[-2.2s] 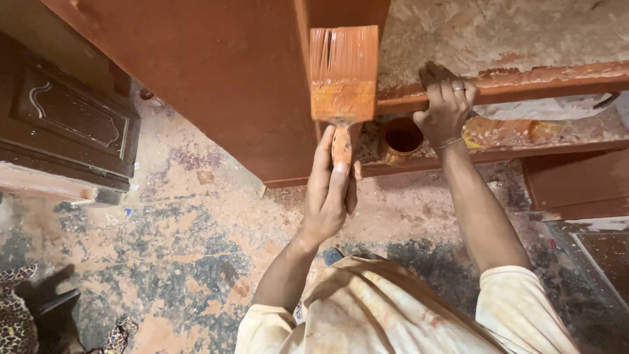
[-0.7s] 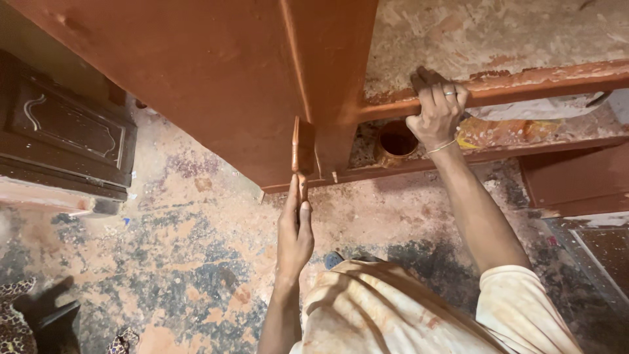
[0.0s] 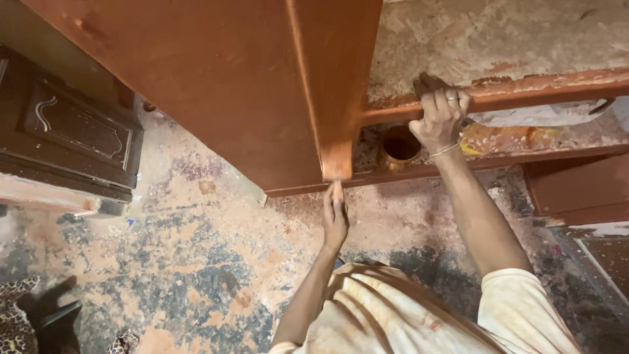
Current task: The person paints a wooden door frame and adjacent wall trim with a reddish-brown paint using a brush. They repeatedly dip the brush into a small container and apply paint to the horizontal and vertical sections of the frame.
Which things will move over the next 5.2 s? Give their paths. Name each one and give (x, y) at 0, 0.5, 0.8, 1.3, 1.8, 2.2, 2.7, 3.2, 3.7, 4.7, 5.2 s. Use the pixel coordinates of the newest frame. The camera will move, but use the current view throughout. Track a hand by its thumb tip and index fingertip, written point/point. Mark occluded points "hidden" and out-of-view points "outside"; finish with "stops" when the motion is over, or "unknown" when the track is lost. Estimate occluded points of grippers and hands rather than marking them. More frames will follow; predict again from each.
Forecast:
wide paint-covered paintbrush: (337, 170) (337, 140) (325, 70) (334, 186) (365, 69) (363, 159) (349, 139) (334, 143) (337, 149) (342, 145) (338, 163)
left hand: (337, 196)/(336, 183) (332, 183)/(329, 156) (322, 152)/(313, 114) (336, 204)/(332, 193) (346, 162)/(339, 119) (360, 196)/(355, 175) (342, 186)/(336, 156) (334, 180)/(329, 160) (334, 189)/(329, 165) (338, 188)/(332, 162) (341, 200)/(333, 177)

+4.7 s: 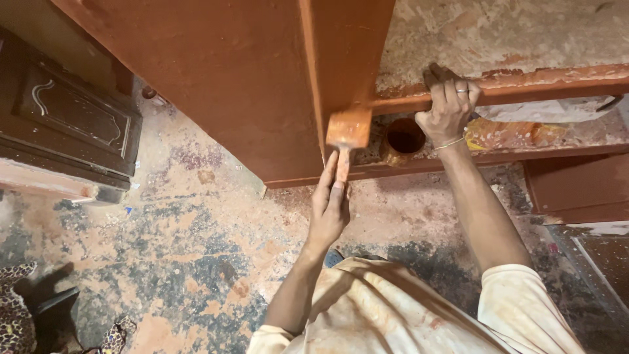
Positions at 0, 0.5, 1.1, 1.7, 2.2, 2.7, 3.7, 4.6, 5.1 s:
wide paint-covered paintbrush: (347, 137) (341, 155) (351, 125) (338, 184) (346, 122) (345, 170) (340, 153) (340, 103) (347, 170)
left hand: (342, 181)/(336, 153) (344, 192)/(336, 169) (347, 190)/(334, 154) (343, 205)/(336, 188) (347, 186)/(333, 152) (350, 201)/(341, 180) (345, 191)/(331, 167) (347, 178)/(329, 143) (346, 201)/(337, 183)

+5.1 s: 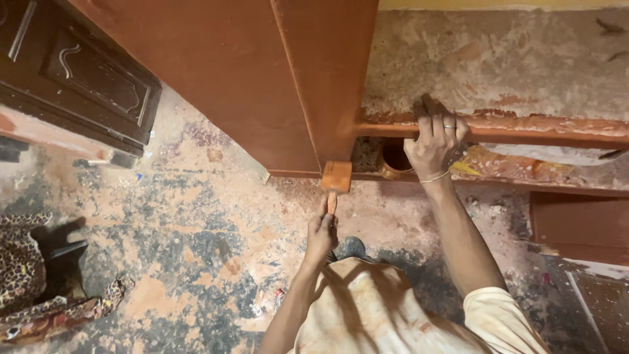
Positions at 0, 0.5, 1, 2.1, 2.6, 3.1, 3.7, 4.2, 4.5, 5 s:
wide paint-covered paintbrush: (335, 183) (322, 134) (337, 202) (332, 168) (323, 148) (313, 45) (318, 178) (345, 90) (339, 183) (328, 170)
left hand: (330, 214)/(324, 194) (312, 209)/(304, 168) (333, 224)/(331, 203) (327, 205)/(329, 190) (304, 211)/(315, 189) (305, 150)/(312, 119) (318, 224)/(325, 214) (335, 150)/(336, 122) (335, 215)/(332, 197) (324, 199)/(322, 182)
right hand: (423, 122)/(419, 102) (424, 131)/(422, 106) (430, 133)/(424, 110) (425, 133)/(420, 109) (426, 132)/(423, 108) (427, 128)/(424, 108) (426, 132)/(421, 107) (424, 133)/(423, 106) (428, 132)/(423, 108) (426, 127)/(422, 106)

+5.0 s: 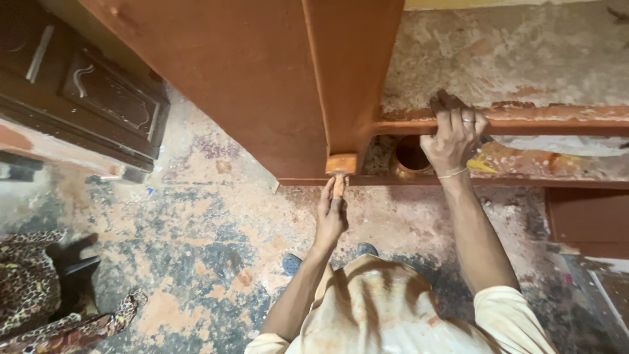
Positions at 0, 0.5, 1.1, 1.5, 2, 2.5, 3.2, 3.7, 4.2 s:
wide paint-covered paintbrush: (341, 167) (343, 140) (389, 167) (349, 154) (333, 156) (395, 168) (323, 148) (347, 180) (323, 141)
left hand: (338, 195)/(336, 179) (338, 195)/(333, 167) (363, 212)/(368, 188) (334, 200)/(337, 172) (347, 206)/(332, 176) (375, 219)/(377, 187) (324, 206)/(309, 175) (342, 210)/(338, 196) (315, 193)/(310, 166)

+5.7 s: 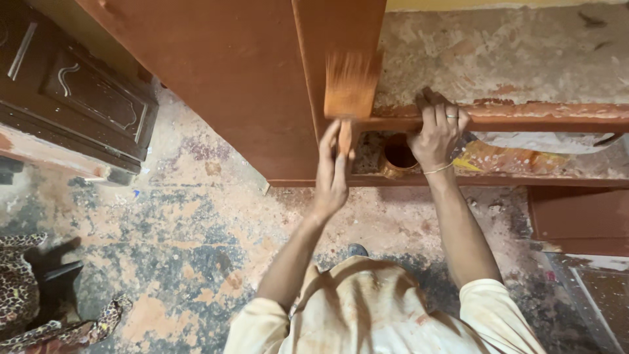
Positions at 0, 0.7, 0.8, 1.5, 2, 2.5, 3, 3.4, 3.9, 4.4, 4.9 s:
wide paint-covered paintbrush: (348, 103) (327, 150) (307, 118) (329, 189) (337, 97) (341, 187) (374, 158) (314, 160) (315, 80) (331, 194) (316, 106)
left hand: (341, 152)/(336, 123) (329, 198)/(318, 171) (320, 177)/(302, 147) (330, 210)/(325, 197) (327, 172)/(319, 137) (341, 210)/(337, 197) (360, 203)/(362, 174) (310, 201)/(312, 173) (308, 159)/(296, 124) (331, 212)/(326, 202) (316, 179)/(305, 146)

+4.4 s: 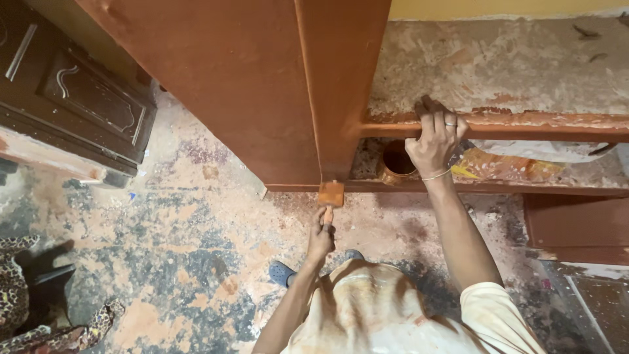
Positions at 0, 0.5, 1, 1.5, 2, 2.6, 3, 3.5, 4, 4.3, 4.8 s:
wide paint-covered paintbrush: (331, 198) (320, 109) (345, 195) (342, 120) (342, 195) (330, 130) (349, 180) (330, 133) (334, 193) (324, 169) (328, 146)
left hand: (331, 216)/(326, 205) (318, 182)/(308, 149) (346, 214)/(343, 202) (332, 188)/(326, 156) (341, 217)/(337, 203) (323, 193)/(316, 162) (340, 209)/(338, 194) (325, 195)/(320, 165) (331, 217)/(328, 202) (323, 202)/(320, 182) (323, 189)/(318, 168)

